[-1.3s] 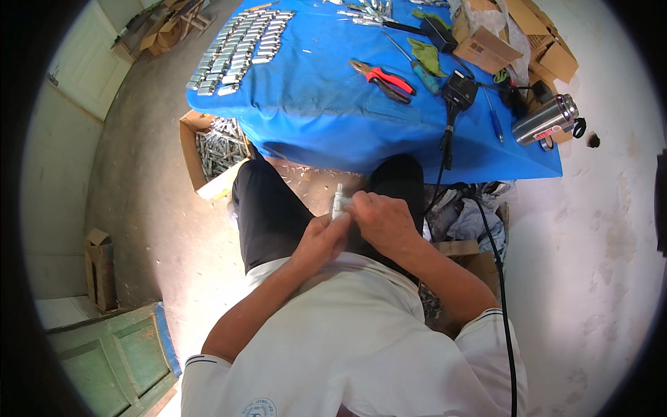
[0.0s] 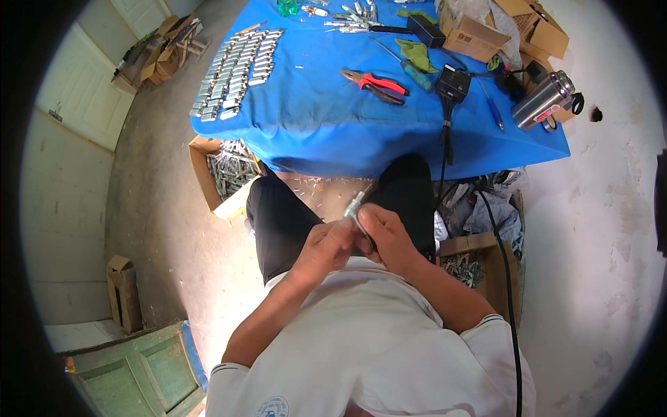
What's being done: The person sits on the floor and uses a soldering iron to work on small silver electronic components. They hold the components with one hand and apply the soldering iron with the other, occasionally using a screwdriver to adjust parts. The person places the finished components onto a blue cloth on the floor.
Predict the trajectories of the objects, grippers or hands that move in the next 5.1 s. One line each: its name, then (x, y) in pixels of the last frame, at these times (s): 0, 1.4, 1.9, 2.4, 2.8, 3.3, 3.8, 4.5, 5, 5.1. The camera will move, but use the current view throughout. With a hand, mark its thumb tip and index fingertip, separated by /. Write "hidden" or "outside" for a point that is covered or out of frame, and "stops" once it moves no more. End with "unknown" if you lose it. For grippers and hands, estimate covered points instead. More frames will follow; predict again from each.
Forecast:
silver cylindrical component: (351, 212) (343, 222) (344, 224) (344, 222) (310, 201) (329, 231) (338, 241) (335, 243) (349, 244) (349, 242)
small flat metal clip: hidden (356, 221) (359, 221) (360, 222) (372, 227) (496, 262) hidden hidden hidden hidden
white plastic housing piece: (359, 199) (352, 206) (351, 208) (349, 205) (311, 184) (337, 205) (348, 216) (354, 232) (361, 240) (358, 240)
left hand: (345, 218)/(343, 246) (351, 229)/(351, 242) (349, 230)/(343, 241) (352, 230)/(346, 234) (321, 205)/(321, 229) (319, 211)/(334, 244) (331, 214)/(343, 249) (328, 217)/(340, 248) (343, 225)/(345, 248) (343, 225)/(346, 246)
right hand: (360, 214)/(356, 226) (363, 227)/(368, 241) (362, 230)/(376, 231) (368, 227)/(368, 243) (375, 237)/(375, 231) (496, 270)/(502, 269) (346, 209)/(344, 215) (356, 235)/(347, 232) (366, 247)/(363, 238) (365, 245)/(369, 237)

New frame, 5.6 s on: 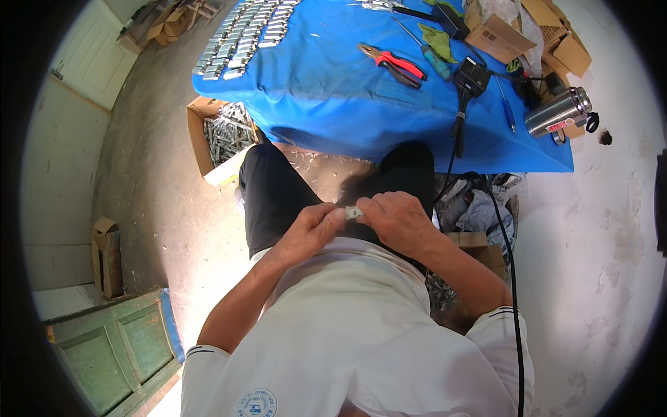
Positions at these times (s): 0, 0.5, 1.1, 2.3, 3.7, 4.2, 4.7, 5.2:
silver cylindrical component: (347, 214) (347, 194) (345, 221) (350, 249) (352, 236) (342, 218) (344, 224) (346, 231)
white plastic housing piece: (356, 212) (357, 196) (353, 222) hidden (358, 238) (351, 219) (357, 226) (363, 232)
left hand: (342, 210)/(341, 229) (343, 192)/(336, 209) (347, 215)/(339, 232) (374, 261)/(368, 262) (346, 233)/(340, 256) (336, 207)/(335, 234) (339, 202)/(341, 226) (338, 205)/(344, 238)
right hand: (362, 221)/(369, 211) (356, 205)/(364, 196) (357, 234)/(360, 228) (364, 236)/(372, 272) (353, 247)/(364, 253) (342, 224)/(350, 237) (348, 215)/(344, 233) (367, 238)/(368, 245)

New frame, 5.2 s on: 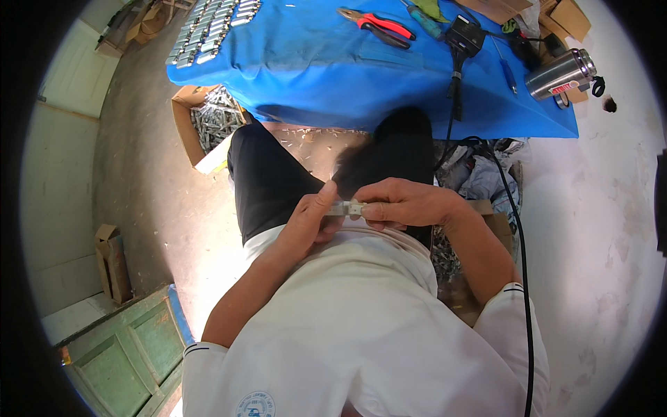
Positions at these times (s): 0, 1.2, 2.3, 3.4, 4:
silver cylindrical component: (339, 208) (333, 188) (328, 184) (337, 187) (339, 186)
white plastic housing piece: (357, 208) (344, 187) (350, 170) (401, 199) (483, 232)
left hand: (328, 181)/(338, 216) (321, 178)/(328, 206) (331, 175)/(320, 208) (332, 170)/(332, 206) (334, 171)/(334, 203)
right hand: (363, 214)/(364, 222) (342, 194)/(350, 198) (351, 173)/(351, 176) (410, 190)/(387, 195) (488, 228)/(501, 228)

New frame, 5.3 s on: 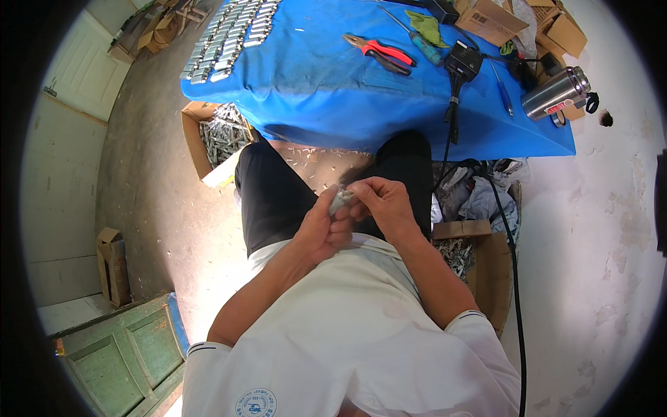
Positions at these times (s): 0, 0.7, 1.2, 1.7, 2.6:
silver cylindrical component: (339, 201) (334, 198) (330, 197) (333, 201) (349, 218)
left hand: (333, 187)/(337, 214) (326, 182)/(329, 215) (321, 182)/(324, 215) (326, 183)/(329, 215) (343, 199)/(344, 228)
right hand: (355, 185)/(349, 192) (382, 147)/(381, 145) (350, 176)/(343, 164) (342, 188)/(339, 195) (357, 213)/(356, 218)

